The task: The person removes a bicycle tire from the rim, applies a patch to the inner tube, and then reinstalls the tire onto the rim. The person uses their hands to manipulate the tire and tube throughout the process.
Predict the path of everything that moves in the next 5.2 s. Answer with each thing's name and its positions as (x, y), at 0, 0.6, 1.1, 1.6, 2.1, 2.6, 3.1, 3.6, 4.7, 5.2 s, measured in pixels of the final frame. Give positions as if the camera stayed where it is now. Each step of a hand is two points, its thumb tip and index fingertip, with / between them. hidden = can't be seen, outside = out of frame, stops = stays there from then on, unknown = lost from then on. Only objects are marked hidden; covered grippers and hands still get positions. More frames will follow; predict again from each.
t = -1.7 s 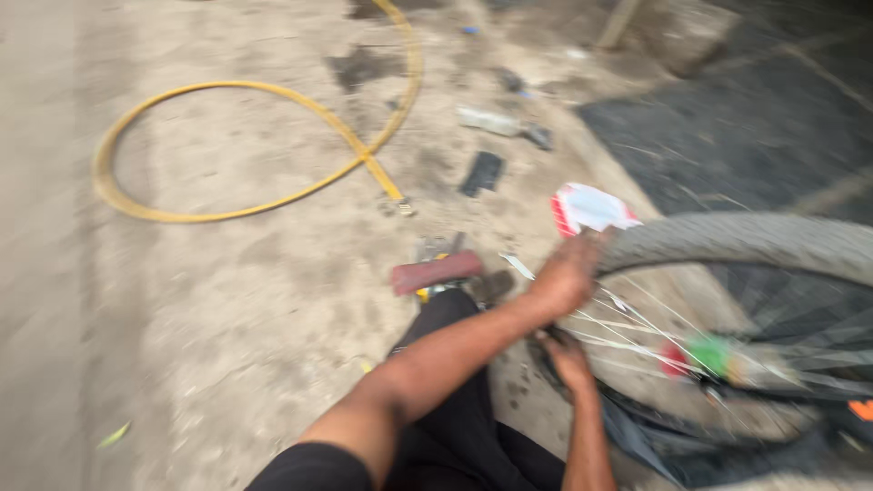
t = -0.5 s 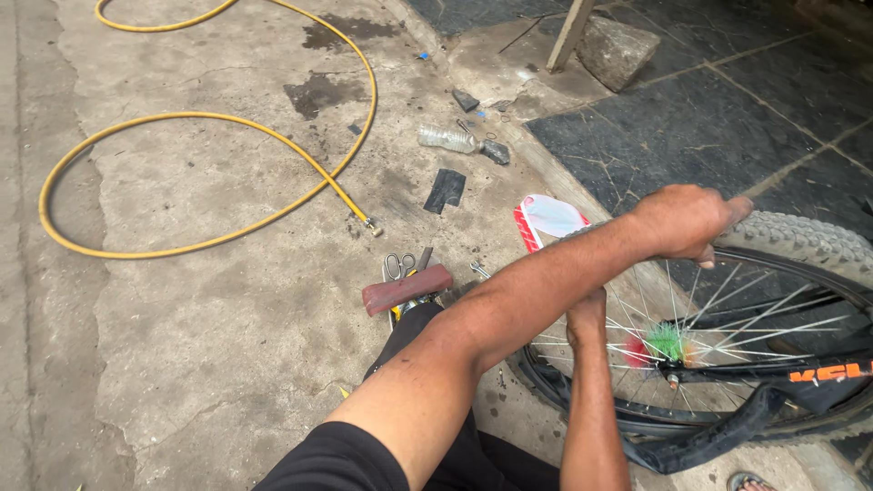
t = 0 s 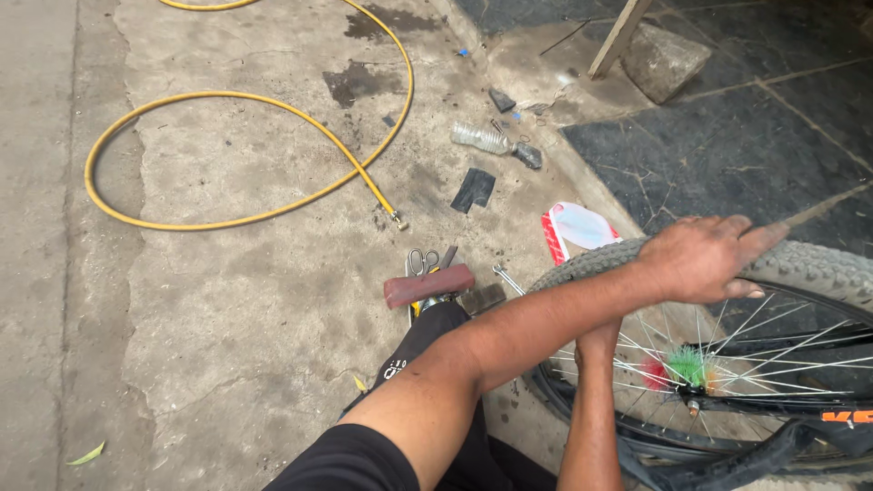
bicycle front wheel with knobby tire: (709, 355) (680, 313) (673, 314) (674, 306) (743, 350) (720, 335) (709, 333) (712, 333) (722, 315) (721, 352)
black rubber inner tube: (743, 464) (666, 422) (661, 431) (648, 419) (668, 432) (654, 421) (661, 431) (684, 438) (715, 432) (718, 465)
left hand: (757, 299)/(772, 232) (589, 269)/(576, 227) (564, 285)/(555, 228) (538, 298)/(529, 274) (778, 290)/(766, 227) (722, 287)/(747, 211) (717, 285)/(736, 208) (706, 282)/(727, 206) (696, 250)/(702, 211) (694, 298)/(690, 227)
right hand: (578, 288)/(590, 278) (549, 368)/(580, 365) (544, 378)/(554, 371) (532, 376)/(548, 370) (546, 337)/(563, 332) (562, 370)/(571, 369) (545, 367)/(546, 369) (544, 381)/(550, 377) (556, 295)/(555, 281) (561, 312)/(567, 305)

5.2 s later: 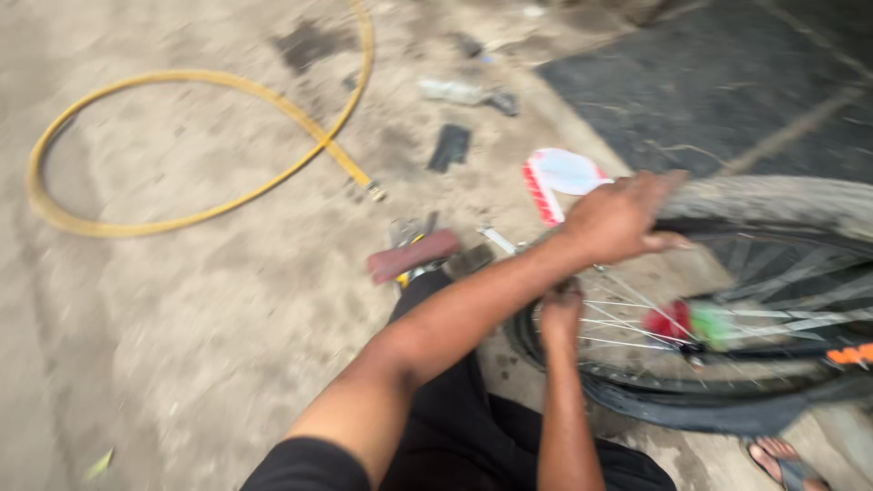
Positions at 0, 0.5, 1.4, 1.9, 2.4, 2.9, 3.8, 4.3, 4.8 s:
bicycle front wheel with knobby tire: (709, 300) (698, 263) (663, 257) (674, 252) (730, 256) (720, 262) (698, 259) (714, 279) (755, 261)
black rubber inner tube: (709, 412) (684, 372) (692, 363) (735, 366) (735, 366) (572, 321) (589, 336) (580, 337) (622, 339)
left hand: (678, 247)/(672, 168) (556, 227)/(540, 178) (536, 253)/(515, 211) (520, 265)/(506, 222) (664, 226)/(647, 176) (746, 228)/(790, 150) (600, 227)/(634, 179) (586, 239)/(640, 163) (626, 232)/(643, 164)
right hand: (544, 271)/(550, 262) (544, 342)/(572, 326) (548, 335)/(555, 323) (668, 318)/(649, 328) (717, 307)/(679, 320) (535, 329)/(560, 315) (537, 312)/(547, 309) (532, 306)/(530, 301) (563, 261)/(554, 240)

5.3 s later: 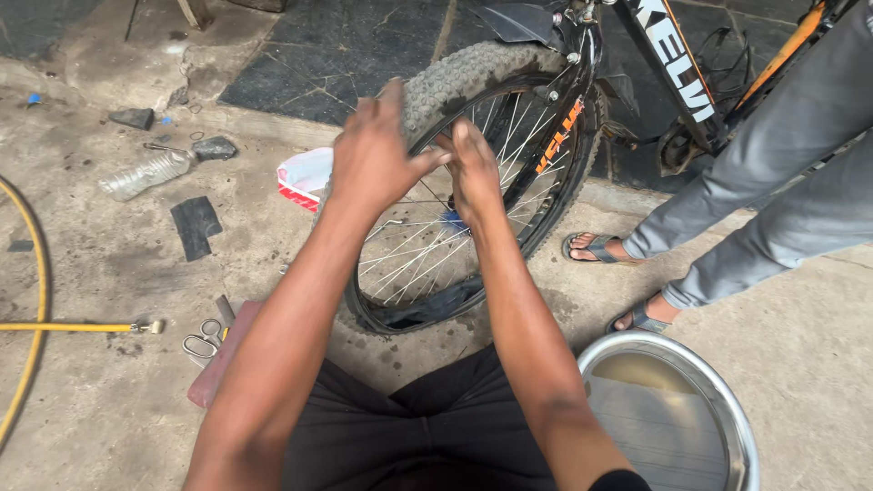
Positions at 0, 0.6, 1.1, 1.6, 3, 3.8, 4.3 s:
bicycle front wheel with knobby tire: (467, 191) (461, 196) (449, 199) (450, 179) (456, 212) (453, 203) (442, 200)
black rubber inner tube: (436, 303) (427, 311) (468, 295) (459, 291) (454, 306) (446, 303) (410, 307)
left hand: (437, 162)/(380, 89) (414, 132)/(391, 110) (379, 188)/(334, 131) (364, 171)/(343, 127) (339, 260)/(306, 229) (341, 286)/(330, 263) (351, 301)/(325, 278)
right hand: (463, 129)/(458, 118) (433, 101)/(429, 118) (383, 225)/(392, 209) (334, 225)/(351, 219) (390, 342)/(393, 315) (353, 312)/(367, 292) (439, 273)/(437, 269)

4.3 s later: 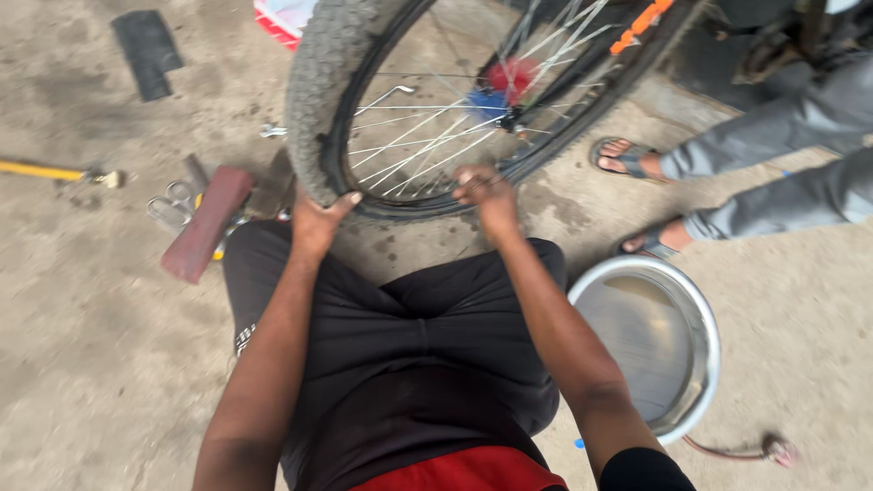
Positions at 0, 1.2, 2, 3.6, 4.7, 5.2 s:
bicycle front wheel with knobby tire: (477, 82) (481, 87) (525, 68) (483, 123) (485, 118) (486, 116)
left hand: (359, 196)/(328, 166) outside (521, 16)/outside unknown
right hand: (460, 174)/(457, 169) (519, 103)/(505, 127) (493, 93)/(447, 82) (512, 31)/(496, 37) (523, 75)/(473, 53) (420, 194)/(419, 187)

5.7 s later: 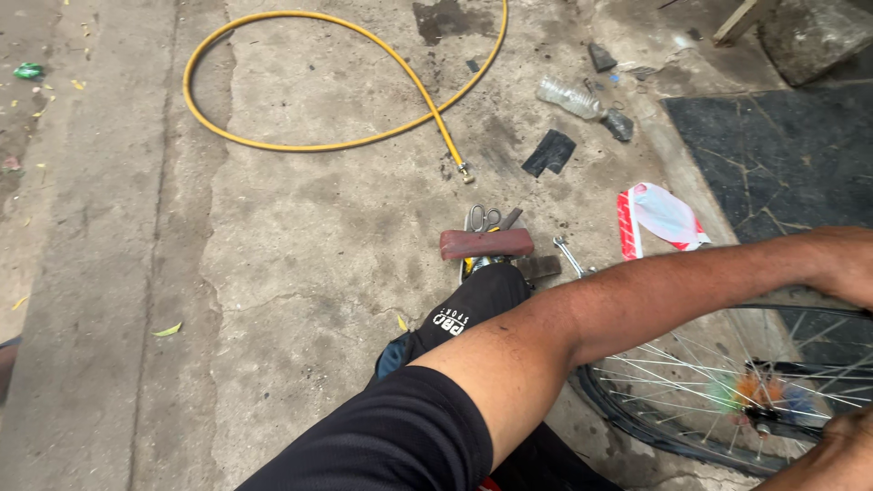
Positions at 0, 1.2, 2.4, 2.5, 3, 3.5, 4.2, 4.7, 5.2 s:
bicycle front wheel with knobby tire: (743, 368) (725, 320) (748, 319) (743, 318) (748, 332) (744, 323) (724, 333) (673, 301) (703, 314)
left hand: outside (798, 259)/(830, 207) (804, 243)/(847, 200) (800, 244)/(831, 195) (686, 262)/(693, 201) (679, 242)/(704, 189) (679, 244)/(676, 200) (605, 266)/(605, 215) (602, 278)/(598, 225)
right hand: (865, 368)/(857, 365) outside/(851, 282) (742, 241)/(729, 255) (739, 240)/(730, 248) (751, 266)/(749, 263) (616, 262)/(614, 246) (646, 308)/(649, 294) (635, 407)/(627, 407) (736, 384)/(708, 380)

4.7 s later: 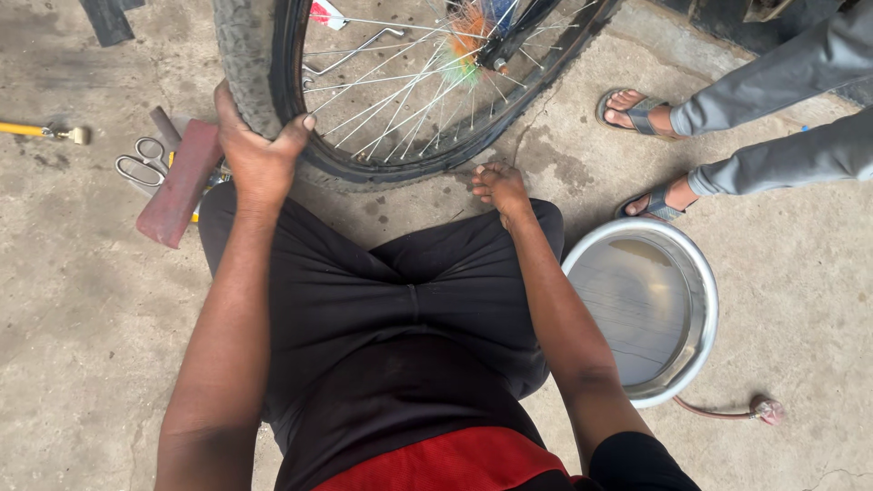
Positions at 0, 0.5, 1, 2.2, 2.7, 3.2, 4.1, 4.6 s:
bicycle front wheel with knobby tire: (416, 48) (449, 28) (448, 18) (466, 81) (478, 54) (458, 31) (494, 48) (494, 48)
reddish sanding block: (180, 183) (180, 183) (180, 183) (180, 183) (180, 183) (180, 183) (225, 194) (187, 158)
left hand: (312, 119)/(244, 70) (319, 138)/(253, 87) (316, 150)/(253, 101) (318, 200)/(261, 168) unknown
right hand: (480, 167)/(476, 171) (510, 79)/(495, 95) outside/(578, 16) (645, 49)/(591, 46) (638, 20)/(592, 18) (469, 151)/(486, 129) (438, 233)/(439, 225) (429, 241)/(433, 230)

